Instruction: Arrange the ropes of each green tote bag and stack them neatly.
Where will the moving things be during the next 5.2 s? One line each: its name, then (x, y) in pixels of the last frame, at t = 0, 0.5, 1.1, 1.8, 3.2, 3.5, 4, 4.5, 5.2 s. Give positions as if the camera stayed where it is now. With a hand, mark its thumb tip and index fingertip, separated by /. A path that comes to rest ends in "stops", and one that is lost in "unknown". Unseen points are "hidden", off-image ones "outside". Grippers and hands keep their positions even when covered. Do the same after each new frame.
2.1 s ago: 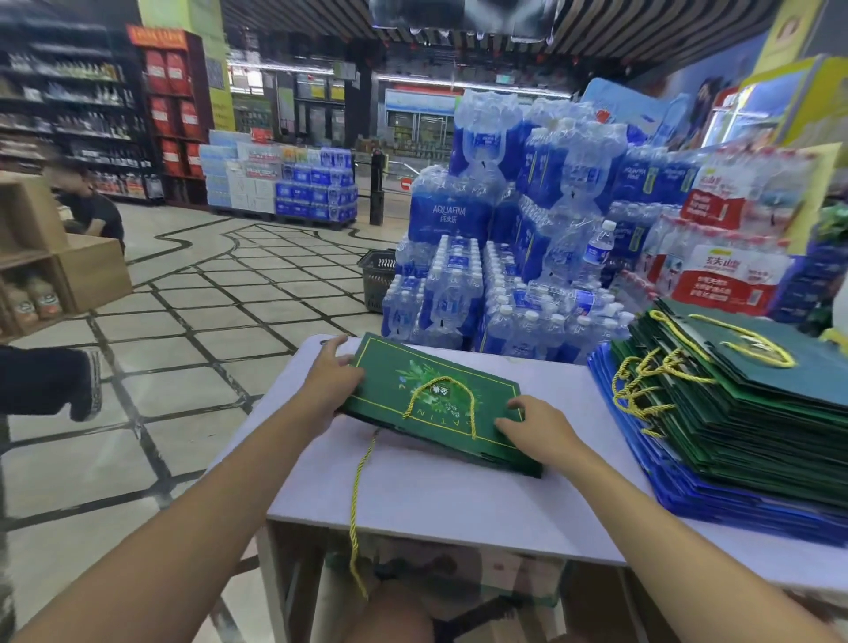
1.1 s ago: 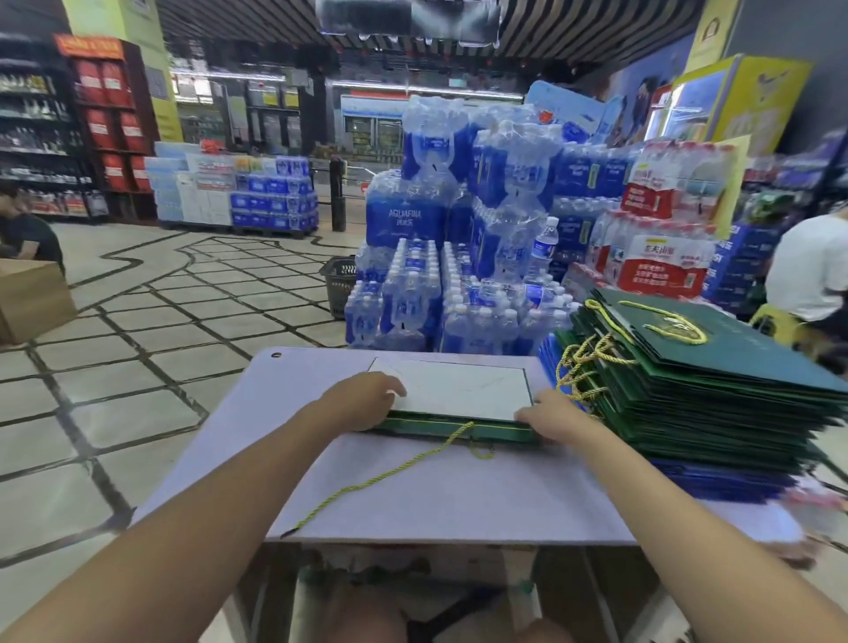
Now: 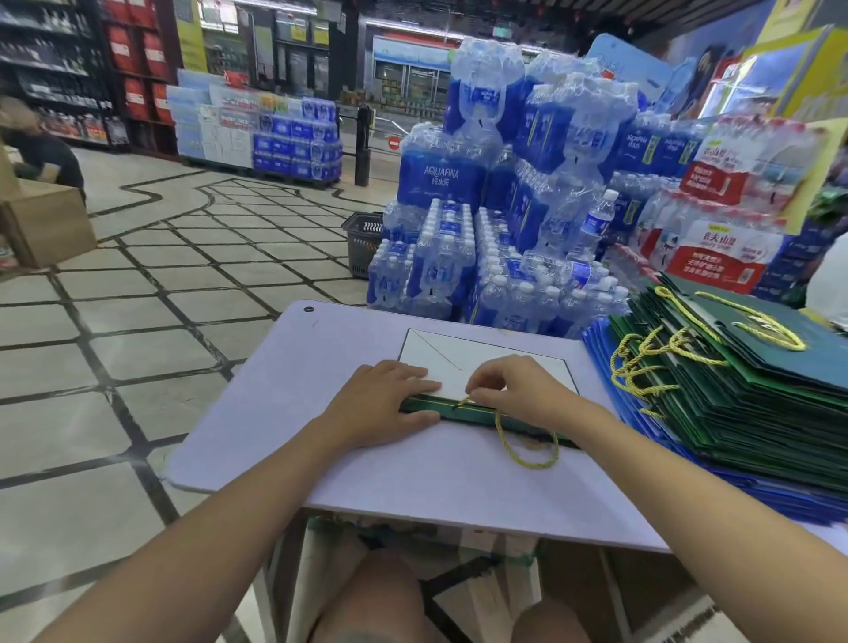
green tote bag with yellow rope handles: (485, 381) (481, 380) (479, 379) (477, 372) (465, 383) (463, 382) (461, 379) (479, 283) (481, 418)
left hand: (437, 411)/(439, 380) (437, 411)/(438, 382) (435, 405)/(438, 386) (424, 371)/(416, 379) (445, 418)/(437, 374) (442, 423)/(433, 375) (446, 413)/(440, 377) (430, 215)/(411, 146) (472, 405)/(478, 386)
right hand: (475, 395)/(470, 397) (464, 392)/(457, 397) (456, 398)/(447, 403) (440, 387)/(432, 392) (453, 332)/(481, 354) (452, 336)/(475, 362) (492, 428)/(479, 385) (557, 260)/(549, 278) (488, 432)/(495, 388)

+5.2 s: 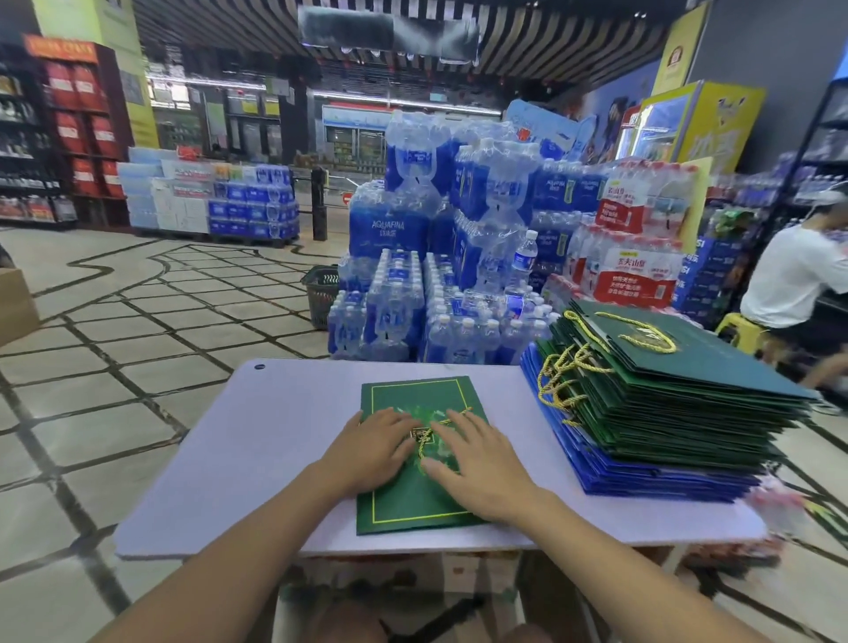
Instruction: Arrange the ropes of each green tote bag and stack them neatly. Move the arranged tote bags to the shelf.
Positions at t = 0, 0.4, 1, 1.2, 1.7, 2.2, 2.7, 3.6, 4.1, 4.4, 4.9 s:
green tote bag with yellow rope handles: (423, 448) (423, 452) (424, 444) (428, 426) (450, 273) (670, 298) (688, 342) (656, 359) (651, 366) (643, 380) (638, 374)
stack of green and blue tote bags: (656, 400) (656, 400) (656, 400) (656, 400) (656, 400) (656, 400) (656, 400) (665, 387) (653, 383) (642, 401) (637, 400)
left hand: (414, 436)/(420, 418) (426, 412)/(436, 396) (382, 408)/(372, 383) (393, 418)/(394, 397) (404, 283)/(380, 239) (641, 299)/(592, 268) (634, 317)/(610, 285) (609, 342)/(573, 323) (607, 357)/(586, 335) (609, 362)/(541, 387) (614, 355)/(589, 407)
right hand: (426, 459)/(433, 418) (417, 481)/(428, 436) (432, 460)/(442, 425) (446, 441)/(458, 415) (490, 293)/(522, 275) (729, 309)/(754, 297) (754, 334)/(763, 328) (685, 347)/(701, 327) (684, 355)/(700, 345) (680, 365)/(693, 371) (672, 359)/(673, 403)

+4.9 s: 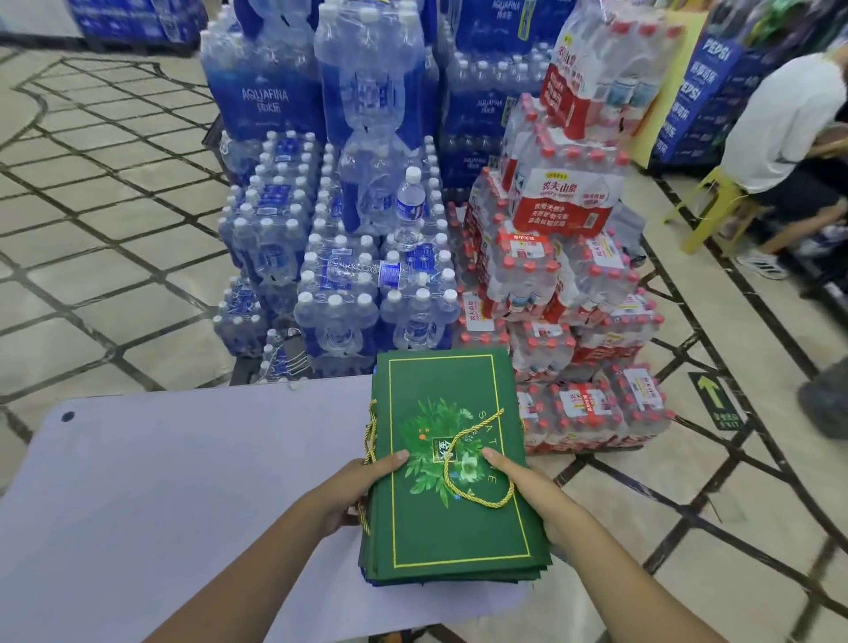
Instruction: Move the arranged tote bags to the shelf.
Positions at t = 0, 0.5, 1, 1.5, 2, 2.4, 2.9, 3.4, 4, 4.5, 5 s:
green tote bag with yellow rope handles: (450, 453) (454, 456) (458, 454) (460, 454) (488, 467) (487, 469) (480, 477) (611, 524) outside outside outside
stack of green and blue tote bags: (450, 471) (453, 470) (454, 469) (456, 470) (484, 484) (484, 486) (478, 490) (594, 528) outside outside outside
left hand: (411, 458)/(400, 478) (413, 452)/(414, 468) (402, 436)/(410, 464) (404, 443)/(416, 462) (425, 459)/(443, 473) (433, 454)/(442, 467) (442, 477)/(435, 460) (584, 524)/(546, 474) outside outside outside
right hand: (478, 457)/(491, 468) (484, 462)/(482, 465) (484, 462)/(484, 464) (485, 461)/(480, 473) (516, 472)/(508, 490) (516, 474)/(506, 488) (506, 485)/(511, 477) (652, 565)/(643, 526) outside outside outside

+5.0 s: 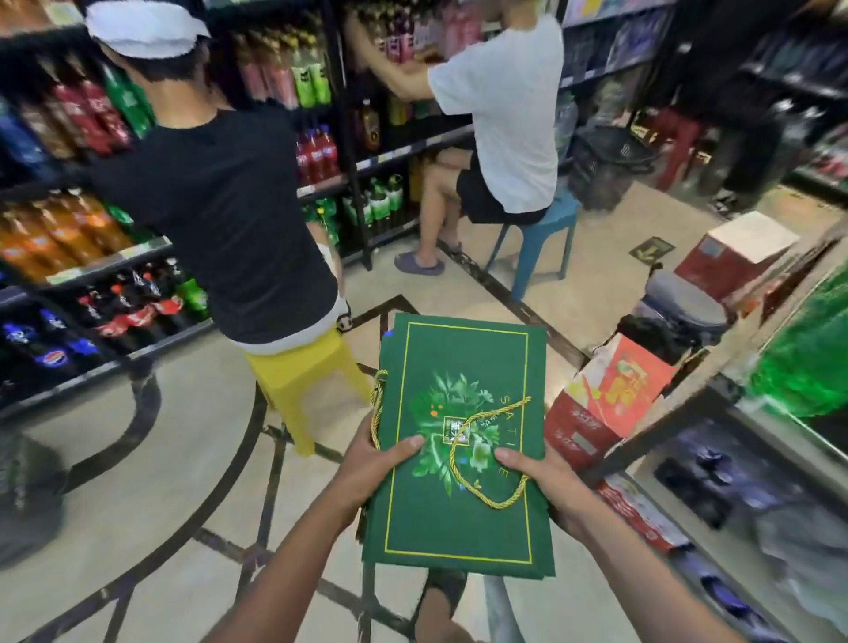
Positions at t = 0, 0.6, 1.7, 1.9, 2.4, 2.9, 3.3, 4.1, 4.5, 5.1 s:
green tote bag with yellow rope handles: (461, 437) (497, 250) (651, 184) (679, 192) (729, 245) (746, 300) (757, 306) (770, 314) (780, 317) (786, 318)
stack of green and blue tote bags: (458, 447) (494, 254) (646, 185) (673, 192) (724, 244) (740, 298) (751, 305) (763, 313) (770, 316) (771, 316)
left hand: (426, 442)/(392, 412) (471, 241)/(457, 237) (641, 157)/(635, 174) (670, 170)/(673, 183) (721, 230)/(734, 238) (740, 285)/(752, 292) (747, 295)/(754, 300) (760, 299)/(754, 307) (768, 305)/(757, 312) (789, 292)/(763, 313)
right hand: (492, 460)/(504, 434) (513, 252)/(526, 262) (653, 181)/(661, 212) (680, 188)/(684, 221) (734, 236)/(726, 267) (751, 290)/(744, 334) (764, 302)/(751, 319) (735, 307)/(714, 332) (755, 316)/(743, 335) (780, 345)/(773, 344)

